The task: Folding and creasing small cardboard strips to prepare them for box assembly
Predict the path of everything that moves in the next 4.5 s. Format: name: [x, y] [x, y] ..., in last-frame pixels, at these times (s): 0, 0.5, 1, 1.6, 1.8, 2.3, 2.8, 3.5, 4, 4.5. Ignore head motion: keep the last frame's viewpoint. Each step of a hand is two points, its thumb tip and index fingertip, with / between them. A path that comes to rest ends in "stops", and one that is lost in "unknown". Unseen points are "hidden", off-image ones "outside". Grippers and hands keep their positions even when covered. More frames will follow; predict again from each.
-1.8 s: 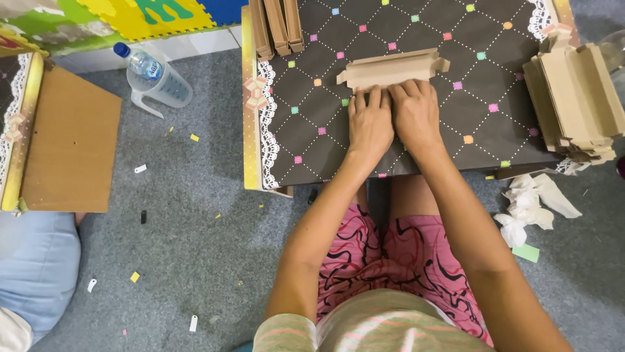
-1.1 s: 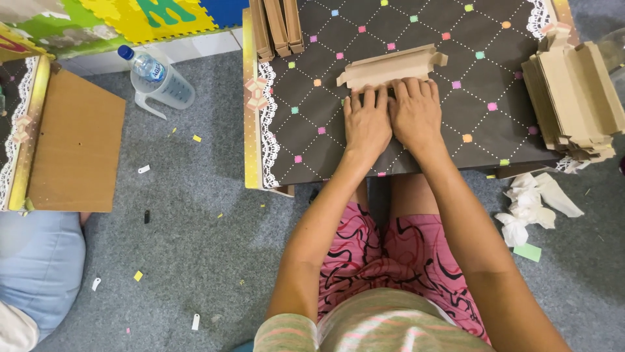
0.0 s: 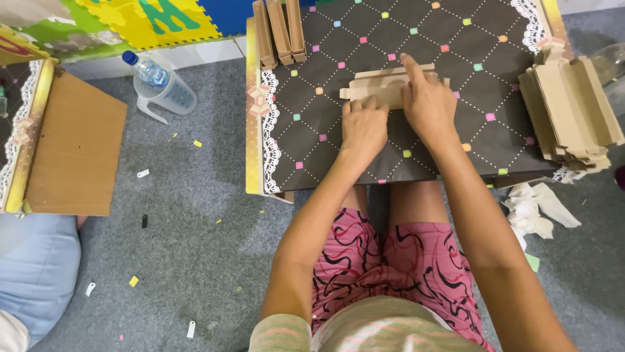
brown cardboard box blank: [393, 86] [389, 98] [389, 102] [394, 97] [394, 96] [394, 97] [394, 97] [390, 97] [391, 98] [396, 96]
left hand: [375, 121]/[382, 115] [366, 87]/[375, 74] [375, 82]/[378, 85] [384, 99]/[384, 85] [386, 106]/[384, 86] [387, 105]/[384, 83] [383, 99]/[382, 88] [370, 106]/[367, 108] [373, 107]/[377, 96] [374, 110]/[375, 91]
right hand: [411, 86]/[406, 55] [403, 81]/[400, 86] [397, 80]/[401, 88] [397, 93]/[393, 86] [391, 95]/[393, 87] [390, 98]/[394, 84] [395, 94]/[399, 88] [400, 106]/[409, 101] [401, 109]/[395, 94] [405, 118]/[405, 110]

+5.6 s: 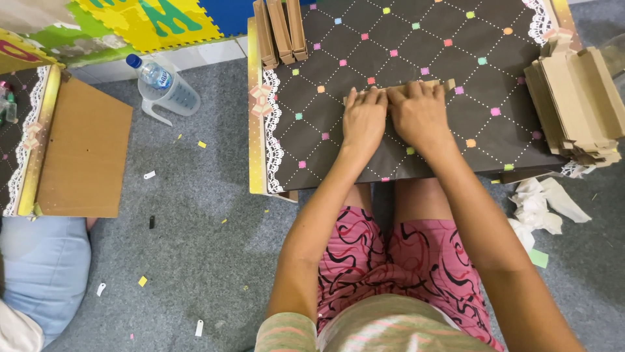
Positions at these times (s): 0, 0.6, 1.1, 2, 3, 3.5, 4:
left hand: [380, 104]/[383, 94] [391, 120]/[387, 93] [390, 116]/[387, 90] [392, 116]/[387, 89] [373, 101]/[384, 100] [383, 95]/[381, 97] [383, 98]/[382, 98]
right hand: [392, 107]/[392, 93] [393, 111]/[395, 92] [395, 106]/[408, 83] [421, 103]/[434, 78] [414, 87]/[408, 87] [413, 83]/[409, 83] [409, 84]/[407, 86]

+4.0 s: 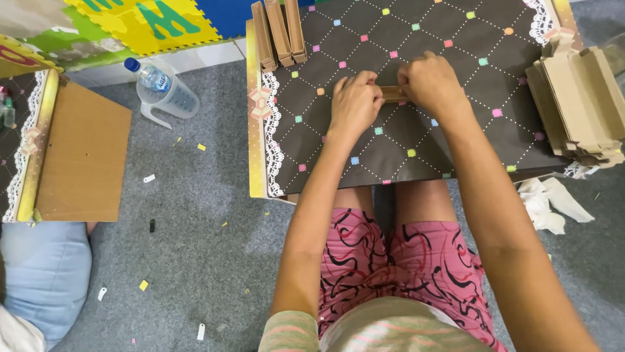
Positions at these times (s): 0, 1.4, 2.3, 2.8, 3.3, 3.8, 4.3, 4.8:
brown cardboard box blank: [394, 94] [398, 104] [401, 117] [402, 118] [400, 115] [400, 118] stops
left hand: [381, 100]/[380, 101] [394, 109]/[393, 99] [395, 102]/[396, 78] [395, 103]/[395, 79] [391, 101]/[396, 77] [394, 100]/[390, 75] [395, 100]/[398, 75] [389, 103]/[398, 75]
right hand: [407, 86]/[405, 87] [409, 86]/[414, 73] [406, 90]/[401, 78] [404, 77]/[401, 75] [407, 79]/[402, 81] [407, 75]/[402, 74] [397, 76]/[403, 77] [408, 79]/[400, 77]

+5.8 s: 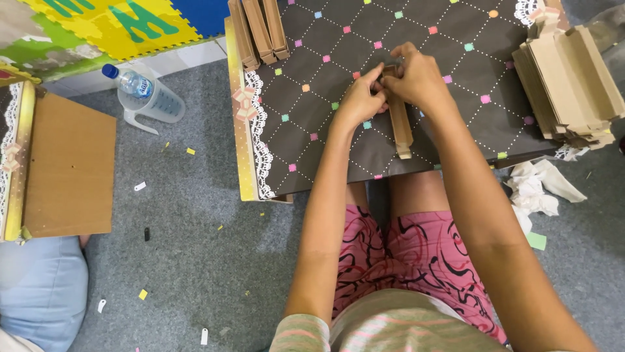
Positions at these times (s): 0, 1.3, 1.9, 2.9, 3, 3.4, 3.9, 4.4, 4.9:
brown cardboard box blank: [397, 111] [386, 95] [385, 101] [386, 103] [385, 103] [386, 104] [388, 104] [391, 103] [377, 79]
left hand: [381, 94]/[381, 63] [380, 99]/[378, 84] [379, 97]/[378, 66] [377, 94]/[383, 65] [378, 94]/[381, 64] [376, 95]/[382, 65] [377, 96]/[380, 67] [381, 95]/[378, 65] [364, 90]/[368, 76]
right hand: [391, 79]/[393, 58] [388, 83]/[390, 69] [387, 80]/[384, 66] [394, 64]/[386, 66] [387, 57]/[386, 66] [392, 68]/[383, 69] [388, 68]/[383, 67] [392, 65]/[386, 70] [381, 88]/[379, 70]

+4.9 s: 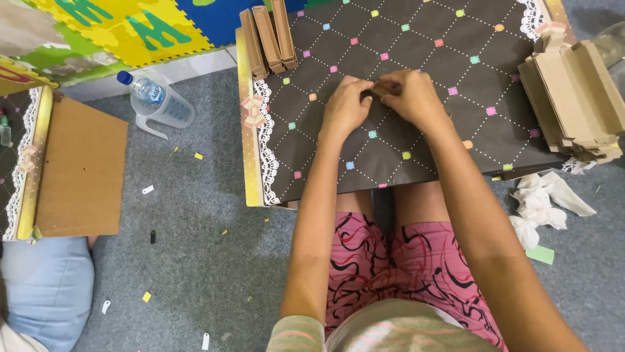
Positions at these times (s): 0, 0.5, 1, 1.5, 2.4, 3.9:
brown cardboard box blank: [381, 89] [374, 90] [378, 92] [379, 92] [377, 90] [397, 81]
left hand: [368, 100]/[372, 86] [357, 97]/[363, 93] [373, 103]/[375, 99] [373, 101]/[376, 97] [372, 99]/[376, 98] [371, 103]/[370, 102]
right hand: [384, 98]/[382, 81] [384, 96]/[386, 91] [383, 99]/[384, 96] [383, 99]/[384, 97] [384, 100]/[389, 98] [380, 97]/[377, 93]

